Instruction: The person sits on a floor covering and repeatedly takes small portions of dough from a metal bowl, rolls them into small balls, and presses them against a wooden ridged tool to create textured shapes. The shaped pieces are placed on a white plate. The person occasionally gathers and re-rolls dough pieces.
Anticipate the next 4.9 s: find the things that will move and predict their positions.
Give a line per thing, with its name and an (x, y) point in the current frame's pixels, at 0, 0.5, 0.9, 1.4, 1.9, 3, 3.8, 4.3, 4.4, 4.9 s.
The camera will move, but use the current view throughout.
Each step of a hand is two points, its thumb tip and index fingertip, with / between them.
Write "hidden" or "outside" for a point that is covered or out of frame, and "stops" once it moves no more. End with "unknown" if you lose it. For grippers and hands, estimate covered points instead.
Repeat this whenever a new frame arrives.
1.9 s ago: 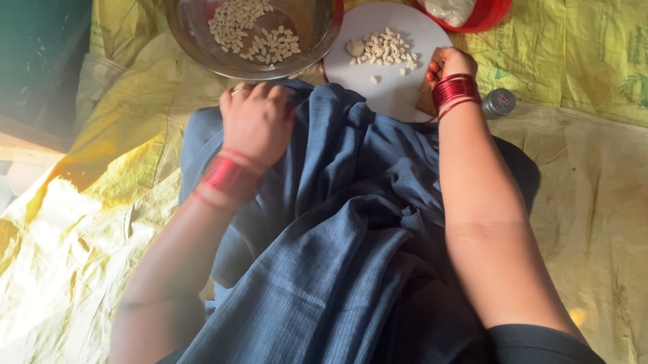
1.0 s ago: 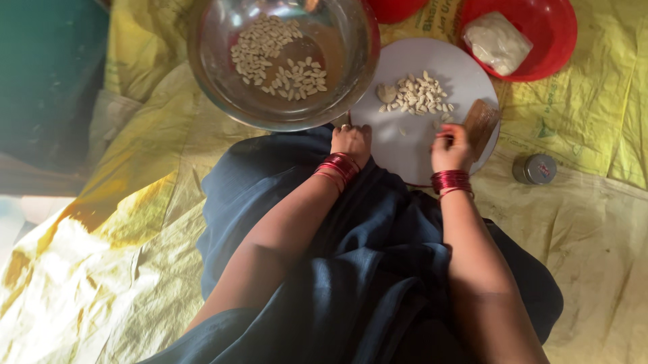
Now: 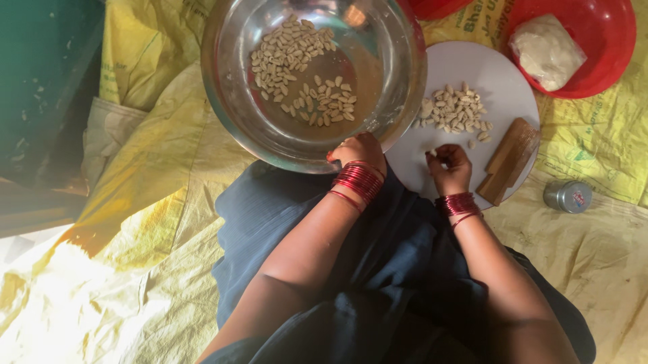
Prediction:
large steel bowl: (312, 67) (305, 68) (289, 68) (301, 67) stops
small dough piece: (432, 153) (368, 121) hidden hidden hidden hidden hidden hidden hidden hidden
small dough piece: hidden hidden hidden hidden hidden (430, 144) (357, 118) (353, 97) (352, 92) (342, 85)
left hand: (367, 149)/(355, 143) (352, 160)/(338, 154) (376, 144)/(362, 112) (405, 144)/(399, 129) (405, 137)/(397, 128) (413, 193)/(406, 182) (426, 191)/(429, 181) (420, 145)/(439, 151) (421, 146)/(441, 155) (416, 157)/(434, 150)
right hand: (428, 153)/(437, 149) (388, 116)/(388, 111) (506, 124)/(512, 119) (485, 136)/(489, 119) (470, 138)/(462, 137) (430, 154)/(438, 145) (366, 115)/(362, 105) (358, 99)/(356, 94) (356, 95)/(356, 89) (390, 73)/(385, 68)

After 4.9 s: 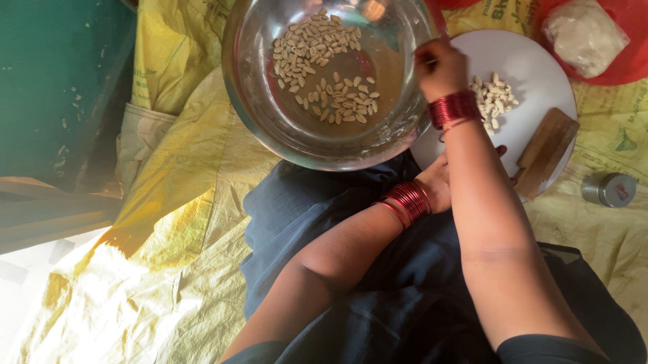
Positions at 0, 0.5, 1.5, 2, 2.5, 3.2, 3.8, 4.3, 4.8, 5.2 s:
small handful of dough pieces: hidden hidden hidden hidden (486, 134) (486, 134) (470, 117) (459, 118) (448, 118) (406, 90)
left hand: (449, 150)/(469, 142) (462, 230)/(482, 211) (466, 228)/(485, 208) (467, 228)/(489, 212) (486, 206)/(509, 187) (485, 177)/(483, 167) (432, 120)/(438, 128) (428, 119)/(427, 126) (422, 110)/(440, 123) (390, 80)/(398, 81)
right hand: (420, 62)/(415, 58) (458, 109)/(463, 91) (442, 125)/(461, 112) (445, 121)/(457, 114) (423, 100)/(424, 90) (510, 123)/(509, 120) (447, 131)/(454, 112) (433, 134)/(438, 120) (449, 116)/(444, 106) (450, 135)/(450, 131)

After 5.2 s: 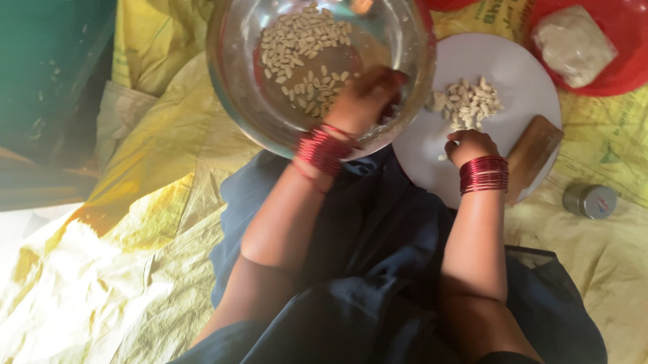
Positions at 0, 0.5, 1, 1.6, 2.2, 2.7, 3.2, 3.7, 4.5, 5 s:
small handful of dough pieces: (389, 109) hidden hidden hidden hidden hidden hidden (318, 83) hidden hidden
left hand: (391, 84)/(399, 86) (296, 89)/(295, 90) (282, 83)/(282, 85) (284, 89)/(283, 87) (285, 95)/(285, 91) (284, 84)/(285, 84) (302, 84)/(299, 76) (333, 86)/(319, 80) (332, 68)/(317, 100) (293, 30)/(294, 51)
right hand: (450, 144)/(450, 139) (447, 145)/(450, 142) (441, 145)/(448, 140) (443, 144)/(449, 139) (442, 143)/(448, 139) (447, 143)/(450, 139) (458, 152)/(468, 150) (441, 142)/(446, 138) (471, 104)/(472, 100) (511, 134)/(510, 132)

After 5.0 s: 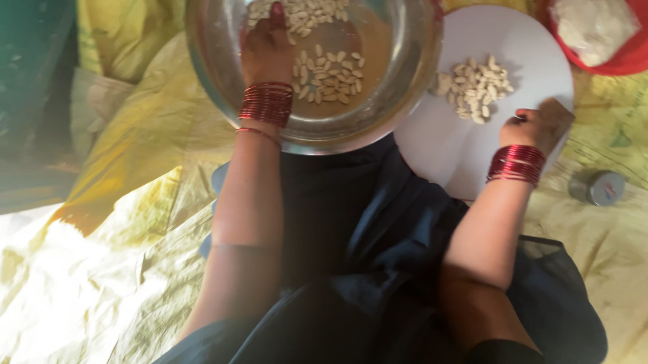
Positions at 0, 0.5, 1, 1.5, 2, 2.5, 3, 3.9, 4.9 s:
handful of dough pieces: hidden (468, 109) (460, 112) (454, 112) (450, 123) (454, 145) (444, 149) (445, 142) (344, 77)
left hand: (276, 8)/(279, 30) (294, 10)/(295, 36) (300, 13)/(300, 34) (304, 14)/(300, 41) (309, 22)/(305, 47) (441, 104)/(436, 96) (417, 157)/(426, 116) (439, 130)/(438, 117) (349, 66)/(350, 55)
right hand: (514, 116)/(513, 114) (485, 108)/(483, 104) (472, 111)/(460, 102) (465, 118)/(452, 102) (472, 126)/(464, 107) (491, 162)/(496, 136) (442, 176)/(466, 136) (447, 149)/(450, 131) (457, 159)/(460, 133)

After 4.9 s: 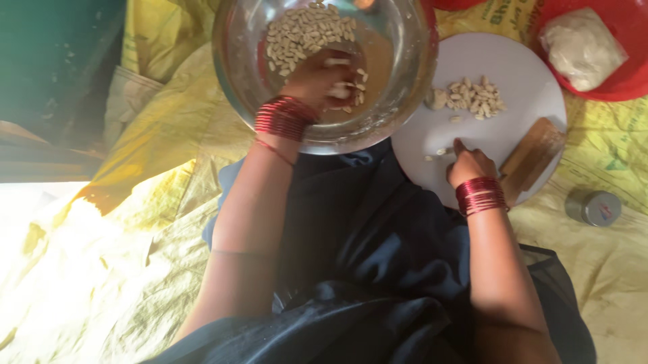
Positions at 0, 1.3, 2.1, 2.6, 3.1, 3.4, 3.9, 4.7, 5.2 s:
handful of dough pieces: (342, 83) hidden hidden hidden hidden hidden (348, 104) hidden hidden
left hand: (346, 72)/(348, 64) (298, 105)/(299, 102) (305, 106)/(302, 105) (304, 107)/(301, 106) (328, 114)/(332, 107) (339, 112)/(340, 109) (345, 109)/(353, 104) (347, 104)/(348, 102) (354, 88)/(354, 82)

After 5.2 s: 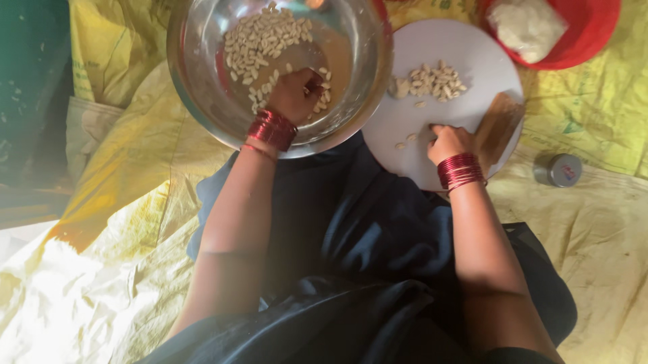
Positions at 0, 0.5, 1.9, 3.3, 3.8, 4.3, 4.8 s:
left hand: (321, 88)/(320, 82) (393, 164)/(398, 151) (398, 117)/(415, 119) (319, 33)/(332, 55) (327, 35)/(334, 48) (337, 27)/(349, 36) (342, 31)/(352, 40)
right hand: (431, 142)/(431, 127) (416, 150)/(417, 136) (413, 130)/(405, 116) (415, 148)/(402, 114) (417, 143)/(404, 113) (459, 114)/(487, 75) (442, 116)/(448, 77)

